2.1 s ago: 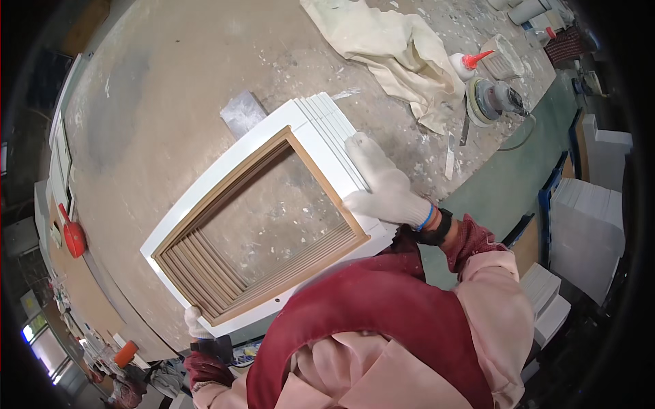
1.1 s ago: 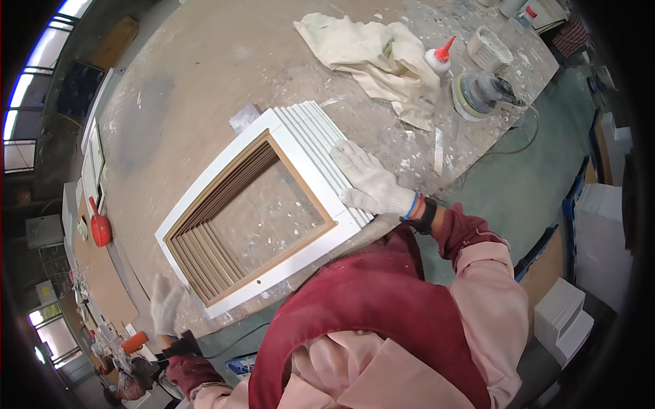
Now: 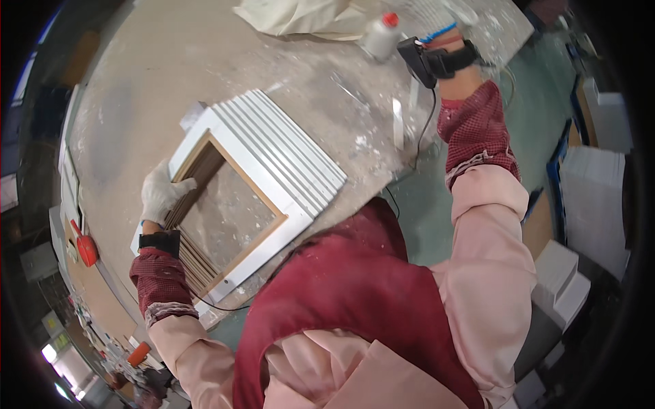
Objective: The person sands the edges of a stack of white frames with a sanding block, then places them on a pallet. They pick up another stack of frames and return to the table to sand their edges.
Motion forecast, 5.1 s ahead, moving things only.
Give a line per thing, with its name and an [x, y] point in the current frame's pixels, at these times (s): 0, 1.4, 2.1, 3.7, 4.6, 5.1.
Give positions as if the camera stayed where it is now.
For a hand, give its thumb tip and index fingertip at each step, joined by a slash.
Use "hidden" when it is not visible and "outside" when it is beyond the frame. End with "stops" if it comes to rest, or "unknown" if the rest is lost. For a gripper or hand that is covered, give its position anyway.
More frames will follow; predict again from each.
folded gray sandpaper: hidden [349, 153] [350, 157] [261, 162] [287, 171] [300, 193]
cream cloth rag: [305, 16] hidden hidden [261, 44] [261, 44] hidden
left hand: [192, 186]/[178, 166] [196, 114]/[182, 102] [243, 102]/[232, 89] [197, 183]/[178, 168] [196, 179]/[175, 167] [193, 180]/[171, 168]
right hand: outside [342, 167]/[341, 165] [341, 171]/[341, 171] [284, 198]/[260, 161] [306, 193]/[273, 178] [310, 213]/[289, 197]

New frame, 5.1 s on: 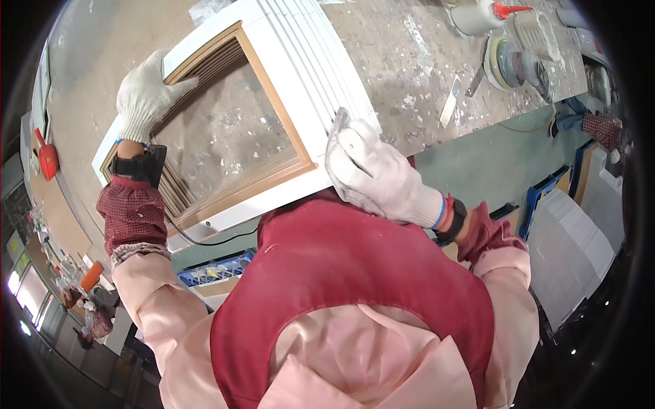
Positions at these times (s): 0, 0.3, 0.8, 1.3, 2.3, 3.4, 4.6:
folded gray sandpaper: [338, 138] [272, 7] [298, 1] [317, 8] [362, 108] [328, 114] [333, 104]
left hand: [191, 75]/[168, 53] [195, 60]/[172, 41] [195, 71]/[173, 50] [199, 71]/[175, 50] [194, 75]/[170, 55] [190, 75]/[165, 53] [200, 72]/[170, 54]
right hand: [337, 164]/[326, 138] [292, 40]/[273, 13] [309, 35]/[296, 4] [322, 32]/[317, 15] [364, 136]/[361, 106] [336, 159]/[324, 128] [344, 152]/[328, 121]

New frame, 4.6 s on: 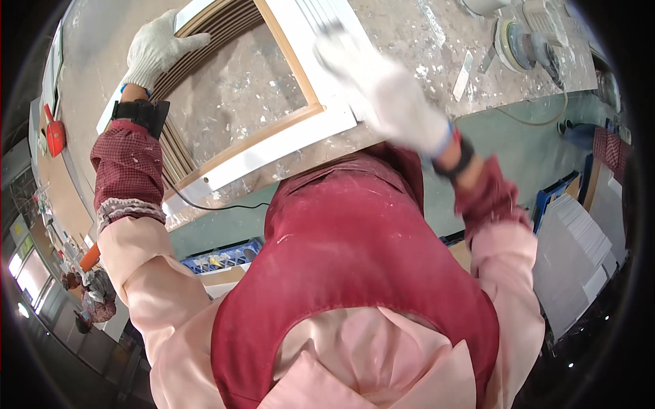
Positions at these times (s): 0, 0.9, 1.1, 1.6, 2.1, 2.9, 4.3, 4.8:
stack of white frames: [241, 84] [243, 86] [251, 80] [243, 76] [238, 70] [214, 92] [219, 84] [210, 92]
folded gray sandpaper: [330, 43] [358, 90] [320, 12] outside outside outside stops
left hand: [209, 35]/[183, 22] [204, 42]/[183, 26] [216, 30]/[194, 21] [203, 33]/[184, 18] [202, 36]/[176, 15] [128, 145]/[140, 138] [151, 190]/[133, 185] [135, 204]/[67, 184]
right hand: [343, 90]/[325, 56] [360, 124]/[354, 91] [332, 31]/[323, 12] [328, 14]/outside outside [335, 2]/[359, 17] outside [352, 10]/[324, 5]

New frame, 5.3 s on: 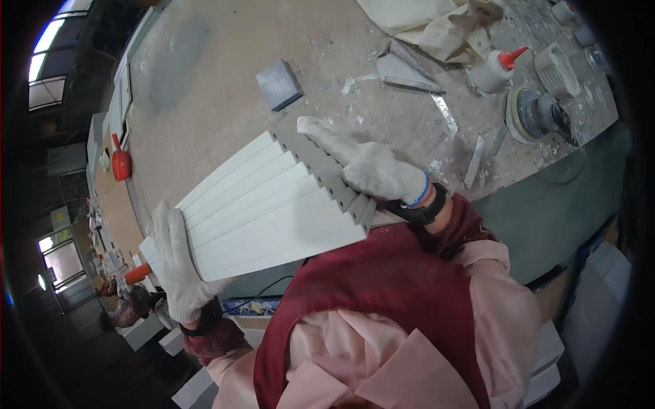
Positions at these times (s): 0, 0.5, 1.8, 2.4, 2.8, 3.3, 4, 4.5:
stack of white frames: [268, 210] [270, 217] [248, 251] [261, 223] [255, 215] [270, 223] [264, 219] [281, 208]
folded gray sandpaper: [405, 70] [386, 59] [371, 155] [290, 166] [272, 168] [296, 141] [246, 216] [236, 223]
left hand: [242, 271]/[176, 210] [235, 262]/[169, 215] [231, 271]/[180, 231] [233, 259]/[166, 212] [235, 257]/[167, 206] [235, 253]/[165, 206] [222, 260]/[158, 219] [212, 261]/[165, 228]
right hand: [340, 178]/[312, 129] [361, 82]/[368, 49] [364, 186]/[347, 167] [357, 224]/[324, 184] [349, 231]/[325, 214] [338, 160]/[309, 140] [317, 221]/[272, 182] [348, 247]/[292, 208]

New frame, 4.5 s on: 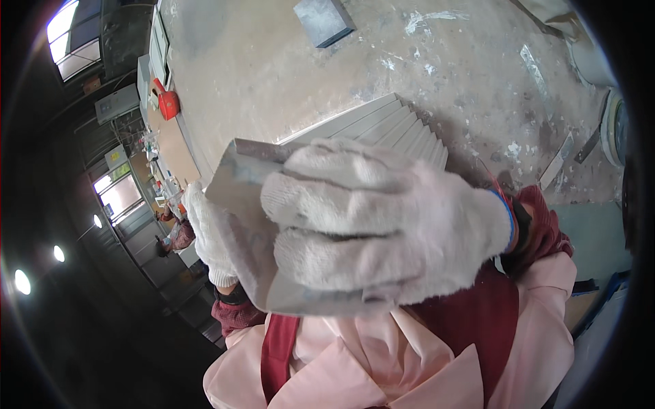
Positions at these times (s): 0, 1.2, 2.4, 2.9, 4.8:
stack of white frames: [327, 169] [316, 203] [253, 217] [247, 209] [202, 212]
folded gray sandpaper: [256, 225] [383, 108] [327, 228] [219, 206] [201, 182]
left hand: [251, 217]/[202, 191] [261, 224]/[192, 182] [243, 227]/[199, 188] [229, 227]/[197, 185] [215, 233]/[196, 186]
right hand: [353, 300]/[297, 256] [409, 163]/[381, 135] [359, 276]/[345, 246] [245, 222]/[238, 212] [208, 199]/[202, 178]

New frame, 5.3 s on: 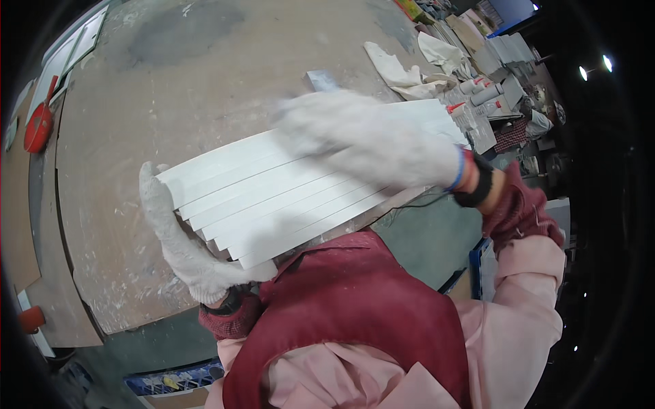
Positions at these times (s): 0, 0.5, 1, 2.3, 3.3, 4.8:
stack of white frames: [302, 189] [328, 157] [370, 152] [353, 142] [311, 135] [308, 138]
folded gray sandpaper: [292, 123] [278, 157] [320, 160] hidden [411, 131] [146, 133]
left hand: [270, 238]/[145, 177] [256, 223]/[152, 174] [304, 233]/[175, 152] [174, 288]/[143, 243] [144, 198]/[139, 175] [189, 156]/[179, 124]
right hand: [331, 162]/[300, 142] [324, 212]/[303, 192] [351, 208]/[337, 187] [447, 125]/[421, 113] [414, 125]/[415, 115] [193, 179]/[176, 167]

